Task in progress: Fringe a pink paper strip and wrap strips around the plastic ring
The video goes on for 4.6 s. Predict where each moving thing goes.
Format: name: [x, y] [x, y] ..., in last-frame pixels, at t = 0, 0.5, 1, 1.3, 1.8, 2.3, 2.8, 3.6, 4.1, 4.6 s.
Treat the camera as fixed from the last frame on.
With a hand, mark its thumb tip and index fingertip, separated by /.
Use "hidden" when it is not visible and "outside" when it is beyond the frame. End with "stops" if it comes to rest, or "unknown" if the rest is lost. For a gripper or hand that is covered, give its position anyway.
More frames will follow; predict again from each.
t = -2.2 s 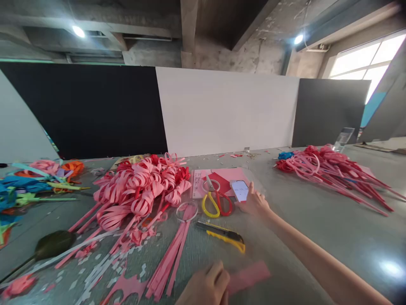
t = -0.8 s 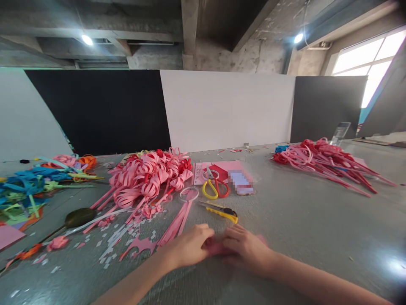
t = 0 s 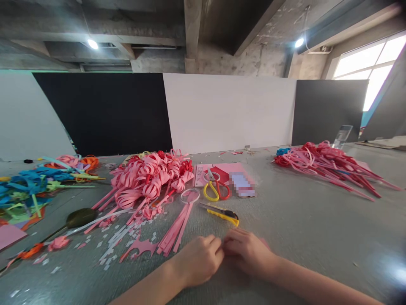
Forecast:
pink paper strip: [224, 249] [225, 248] [223, 248] [219, 249] [218, 249] [223, 245] [223, 247] [226, 246] [220, 218] [224, 249]
left hand: [217, 258]/[217, 260] [218, 254]/[219, 256] [210, 257]/[213, 253] [201, 252]/[206, 255] [198, 250]/[200, 259] [220, 246]/[218, 252] [215, 243]/[213, 251] [219, 249]/[216, 256] [219, 229]/[216, 239] [231, 237]/[235, 250]
right hand: [226, 253]/[224, 257] [227, 250]/[227, 255] [231, 249]/[232, 250] [231, 248]/[231, 251] [235, 242]/[236, 250] [233, 244]/[234, 249] [232, 240]/[239, 245] [234, 241]/[238, 245] [231, 231]/[236, 241] [229, 237]/[228, 228]

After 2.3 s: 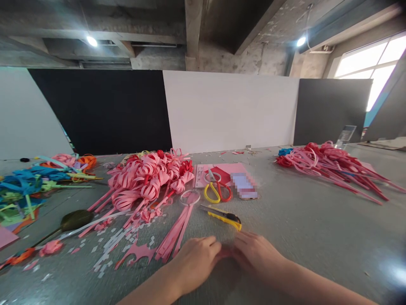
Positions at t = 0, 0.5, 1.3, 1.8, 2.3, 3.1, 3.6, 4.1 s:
pink paper strip: [225, 252] [224, 253] [228, 252] [222, 223] [228, 259] [231, 258] [227, 262] [226, 263]
left hand: [222, 253]/[219, 259] [217, 249]/[215, 258] [221, 256]/[218, 264] [221, 235]/[218, 246] [235, 245]/[240, 260] [239, 259]/[241, 272] [238, 243]/[239, 261] [237, 242]/[238, 257]
right hand: [236, 250]/[237, 255] [235, 245]/[241, 251] [237, 246]/[241, 250] [234, 238]/[239, 248] [233, 246]/[232, 235] [236, 229]/[238, 239] [230, 235]/[232, 244] [230, 228]/[230, 235]

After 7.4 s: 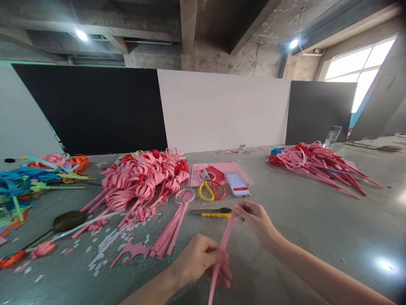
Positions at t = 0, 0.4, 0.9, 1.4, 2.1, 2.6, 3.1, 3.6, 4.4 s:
pink paper strip: [221, 254] [223, 252] [223, 249] [219, 250] [216, 241] [220, 246] [218, 244] [217, 241] [216, 236]
left hand: [231, 256]/[227, 268] [231, 255]/[226, 267] [229, 252]/[224, 265] [227, 252]/[218, 262] [219, 242]/[214, 253] [222, 247]/[217, 255] [221, 244]/[222, 257] [217, 242]/[219, 253] [211, 232]/[211, 245]
right hand: [234, 205]/[235, 214] [238, 201]/[240, 209] [240, 197]/[241, 205] [239, 205]/[231, 196] [229, 238]/[228, 246] [225, 247]/[222, 251] [223, 243]/[223, 252] [224, 239]/[222, 244] [229, 233]/[226, 240]

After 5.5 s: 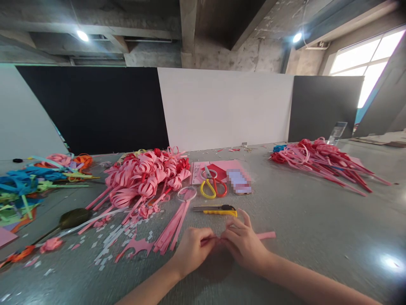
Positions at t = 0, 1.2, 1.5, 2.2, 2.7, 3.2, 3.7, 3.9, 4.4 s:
pink paper strip: [219, 240] [218, 235] [219, 238] [219, 238] [221, 239] [228, 233] [223, 239] [222, 239] [222, 234]
left hand: [217, 238]/[218, 252] [212, 236]/[219, 235] [213, 241]/[217, 246] [213, 238]/[220, 240] [213, 241]/[216, 247] [207, 233]/[212, 238] [219, 243]/[221, 251] [215, 244]/[216, 255] [214, 242]/[214, 245]
right hand: [224, 238]/[222, 244] [225, 235]/[223, 239] [225, 240]/[225, 247] [227, 236]/[227, 243] [228, 237]/[228, 242] [237, 226]/[235, 231] [228, 239]/[229, 244] [230, 235]/[231, 242] [234, 226]/[234, 232]

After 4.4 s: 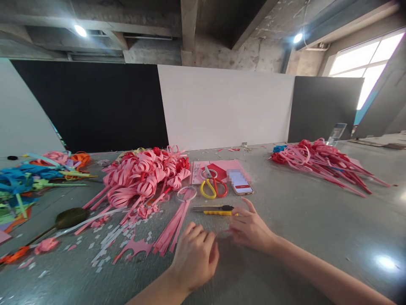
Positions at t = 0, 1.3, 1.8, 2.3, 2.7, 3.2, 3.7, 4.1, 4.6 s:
pink paper strip: [223, 235] [220, 243] [221, 241] [216, 243] [228, 247] [224, 263] [222, 265] [222, 264] [225, 262]
left hand: [214, 244]/[214, 246] [216, 244]/[221, 248] [213, 246]/[218, 254] [224, 228]/[228, 242] [233, 244]/[246, 272] [223, 237]/[223, 242] [222, 240]/[219, 243] [222, 239]/[219, 242] [221, 234]/[222, 233]
right hand: [235, 227]/[235, 233] [228, 238]/[229, 243] [238, 226]/[236, 229] [232, 223]/[224, 233] [239, 204]/[240, 213] [224, 245]/[227, 251] [227, 254]/[226, 259] [225, 250]/[225, 256] [219, 246]/[219, 248]

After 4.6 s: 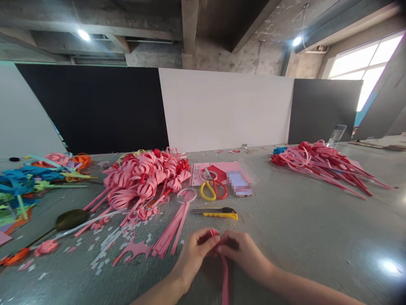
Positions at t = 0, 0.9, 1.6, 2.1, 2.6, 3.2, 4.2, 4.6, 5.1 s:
pink paper strip: [225, 264] [216, 252] [219, 252] [219, 253] [218, 252] stops
left hand: [220, 237]/[222, 236] [214, 226]/[217, 230] [213, 226]/[213, 236] [215, 226]/[212, 235] [214, 222]/[214, 231] [214, 224]/[212, 233] stops
right hand: [219, 248]/[218, 251] [217, 225]/[217, 231] [217, 228]/[216, 231] [216, 227]/[217, 232] [215, 228]/[218, 234] [216, 228]/[220, 235] [216, 232]/[218, 235] [217, 228]/[219, 234] [216, 226]/[220, 234]

